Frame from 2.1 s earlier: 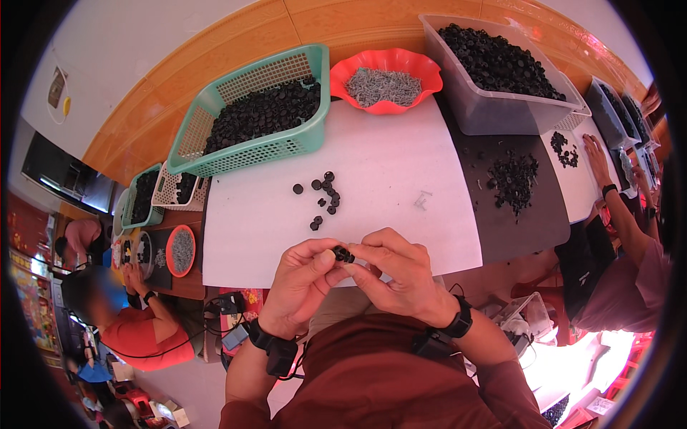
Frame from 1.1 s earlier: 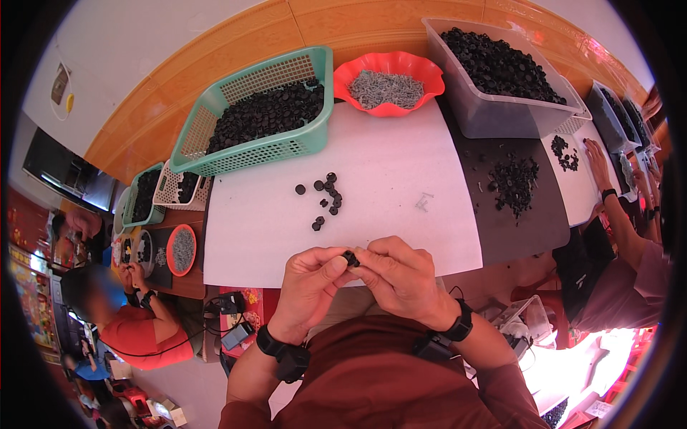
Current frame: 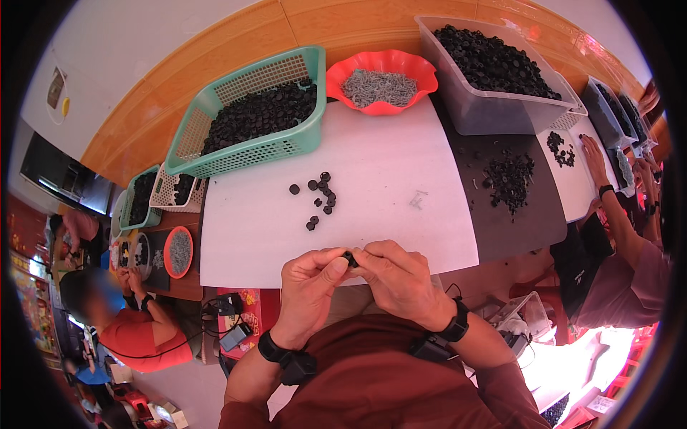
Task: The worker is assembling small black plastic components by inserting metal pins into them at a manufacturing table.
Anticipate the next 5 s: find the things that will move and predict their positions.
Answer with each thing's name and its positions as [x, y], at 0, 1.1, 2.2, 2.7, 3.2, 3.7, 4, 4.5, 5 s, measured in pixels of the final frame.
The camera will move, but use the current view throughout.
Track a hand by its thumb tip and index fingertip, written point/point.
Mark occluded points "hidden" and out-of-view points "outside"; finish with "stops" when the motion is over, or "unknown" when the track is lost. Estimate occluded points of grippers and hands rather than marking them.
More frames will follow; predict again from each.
round black plastic cap: [350, 258] [349, 258] [352, 262] [354, 267] [356, 271] [356, 277] [351, 278] [347, 279] [308, 227]
left hand: [338, 262]/[346, 251] [336, 260]/[345, 250] [340, 265]/[348, 256] [345, 272]/[351, 259] [348, 278]/[353, 264] [350, 283]/[353, 268] [347, 284]/[348, 274] [345, 287]/[343, 276] [305, 235]/[302, 226]
right hand: [363, 268]/[357, 252] [359, 266]/[354, 249] [357, 268]/[355, 253] [360, 275]/[356, 258] [361, 280]/[362, 267] [360, 285]/[364, 274] [402, 243]/[404, 228] [431, 195]/[426, 184] [436, 196]/[441, 188]

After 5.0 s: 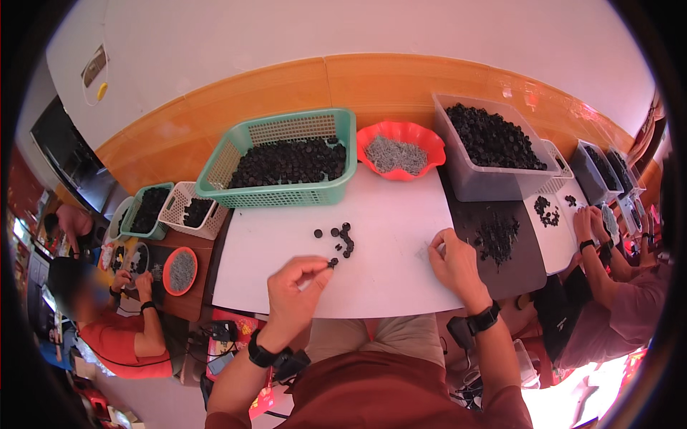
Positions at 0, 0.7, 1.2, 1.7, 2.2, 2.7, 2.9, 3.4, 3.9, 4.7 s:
small black plastic insert: [338, 247] [338, 247] [338, 247] [338, 247] [338, 247] [340, 245] [338, 247] [331, 252] [390, 306] [377, 317]
thin metal pin: hidden hidden [417, 293] [411, 306] [422, 297] [426, 296] [431, 296] [429, 299] [392, 299] [382, 312]
left hand: [327, 271]/[325, 263] [322, 179]/[319, 170] [412, 295]/[416, 288] [401, 304]/[406, 301] [324, 247]/[327, 239] [331, 251]/[335, 243] [332, 252]/[335, 246] [328, 259]/[332, 250] [372, 302]/[379, 301] [364, 317]/[373, 306]
right hand: [435, 250]/[439, 244] [437, 251]/[444, 246] [421, 298]/[437, 292] [412, 309]/[412, 301] [423, 301]/[427, 295] [426, 301]/[430, 294] [431, 302]/[435, 295] [431, 306]/[433, 299] [394, 301]/[399, 293] [385, 322]/[386, 315]

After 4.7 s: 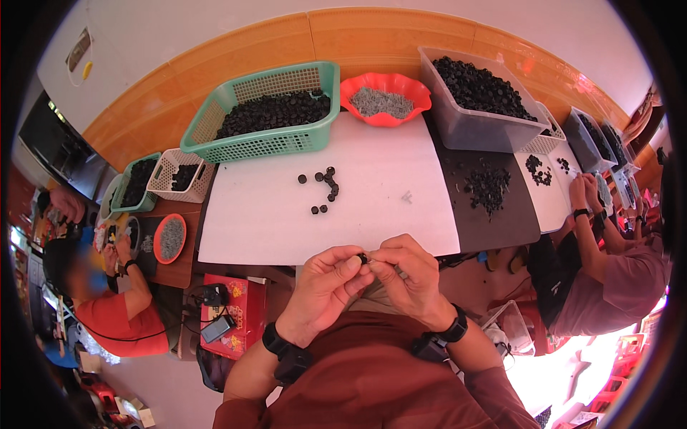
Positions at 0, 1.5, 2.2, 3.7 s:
small black plastic insert: [363, 258] [380, 254] [381, 245] [390, 228]
thin metal pin: [368, 254] hidden hidden [384, 227]
left hand: [350, 261]/[359, 250] [368, 254]/[373, 252] [366, 245]/[374, 236] [302, 190]/[303, 181]
right hand: [372, 265]/[373, 258] [377, 265]/[378, 244] [376, 256]/[381, 240] [385, 238]/[392, 223]

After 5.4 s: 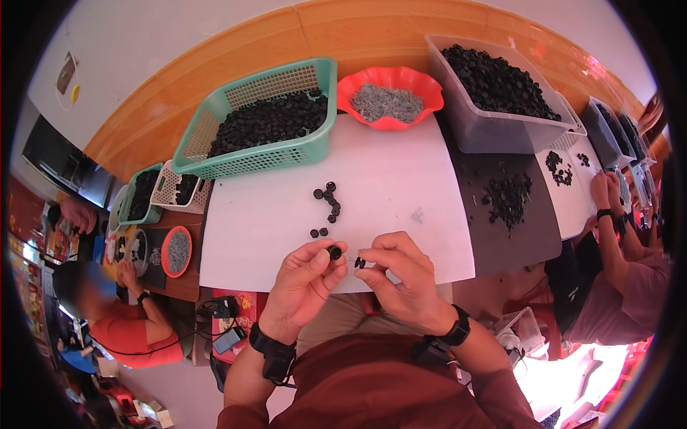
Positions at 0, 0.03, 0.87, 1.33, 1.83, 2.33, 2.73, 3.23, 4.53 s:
round black plastic cap: [335, 253] [336, 253] [354, 258] [361, 260] [365, 263] [368, 268] [368, 275] hidden hidden
left hand: [319, 254]/[329, 239] [320, 254]/[331, 240] [340, 261]/[348, 246] [348, 264]/[355, 253] [352, 266]/[361, 254] [358, 273]/[365, 262] [362, 281]/[367, 269] [360, 291]/[350, 280] [314, 195]/[312, 183]
right hand: [362, 270]/[363, 255] [361, 270]/[362, 255] [359, 267]/[360, 252] [365, 269]/[368, 254] [369, 270]/[371, 256] [373, 274]/[375, 263] [371, 282]/[380, 277] [367, 294]/[358, 278] [414, 261]/[415, 251]

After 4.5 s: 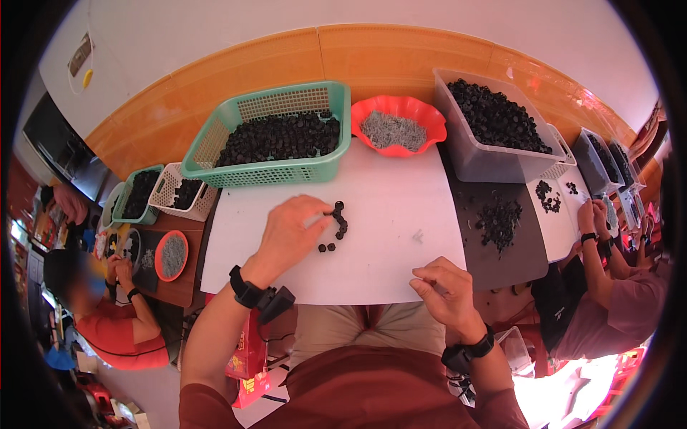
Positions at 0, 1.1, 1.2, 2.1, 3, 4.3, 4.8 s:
small black plastic insert: hidden hidden hidden [379, 271] [384, 283] [387, 291] [381, 282]
left hand: [323, 216]/[322, 205] [357, 274]/[361, 264] [364, 281]/[369, 271] [378, 278]/[374, 262] [382, 290]/[384, 270] [383, 295]/[381, 276] [370, 280]/[379, 269]
right hand: [414, 281]/[415, 272] [436, 236]/[421, 225] [435, 234]/[419, 225] [419, 256]/[418, 251] [406, 290]/[406, 282] [391, 302]/[385, 283] [382, 291]/[383, 273]

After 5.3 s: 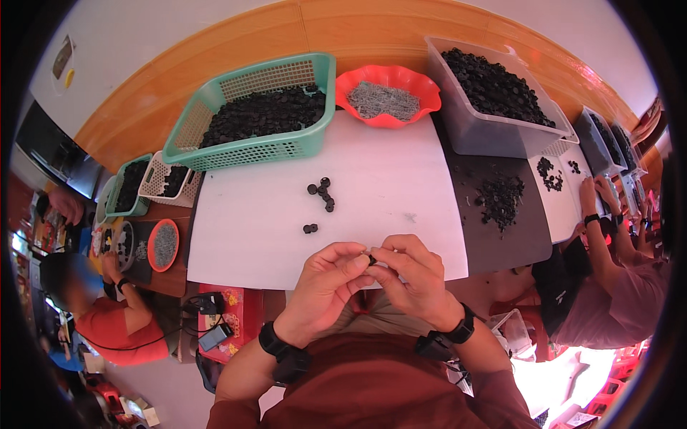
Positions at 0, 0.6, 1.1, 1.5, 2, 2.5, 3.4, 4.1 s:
round black plastic cap: [312, 189] [312, 189] [306, 192] [299, 211] [316, 238] [328, 249] [338, 255] [344, 257]
small black plastic insert: [371, 260] [382, 250] [382, 250] [386, 249] [372, 252] [350, 256] [344, 258] [349, 262]
thin metal pin: hidden [374, 248] [374, 247] [378, 247] [363, 250] [342, 254] hidden hidden
left hand: [357, 259]/[363, 247] [316, 212]/[313, 203] [307, 201]/[308, 191] [298, 220]/[302, 207] [307, 245]/[314, 228] [313, 253]/[324, 237] [324, 258]/[335, 242] [332, 262]/[341, 246]
right hand: [372, 268]/[372, 253] [379, 256]/[383, 241] [380, 257]/[385, 241] [382, 256]/[386, 240] [369, 259]/[375, 241] [351, 264]/[354, 247] stops

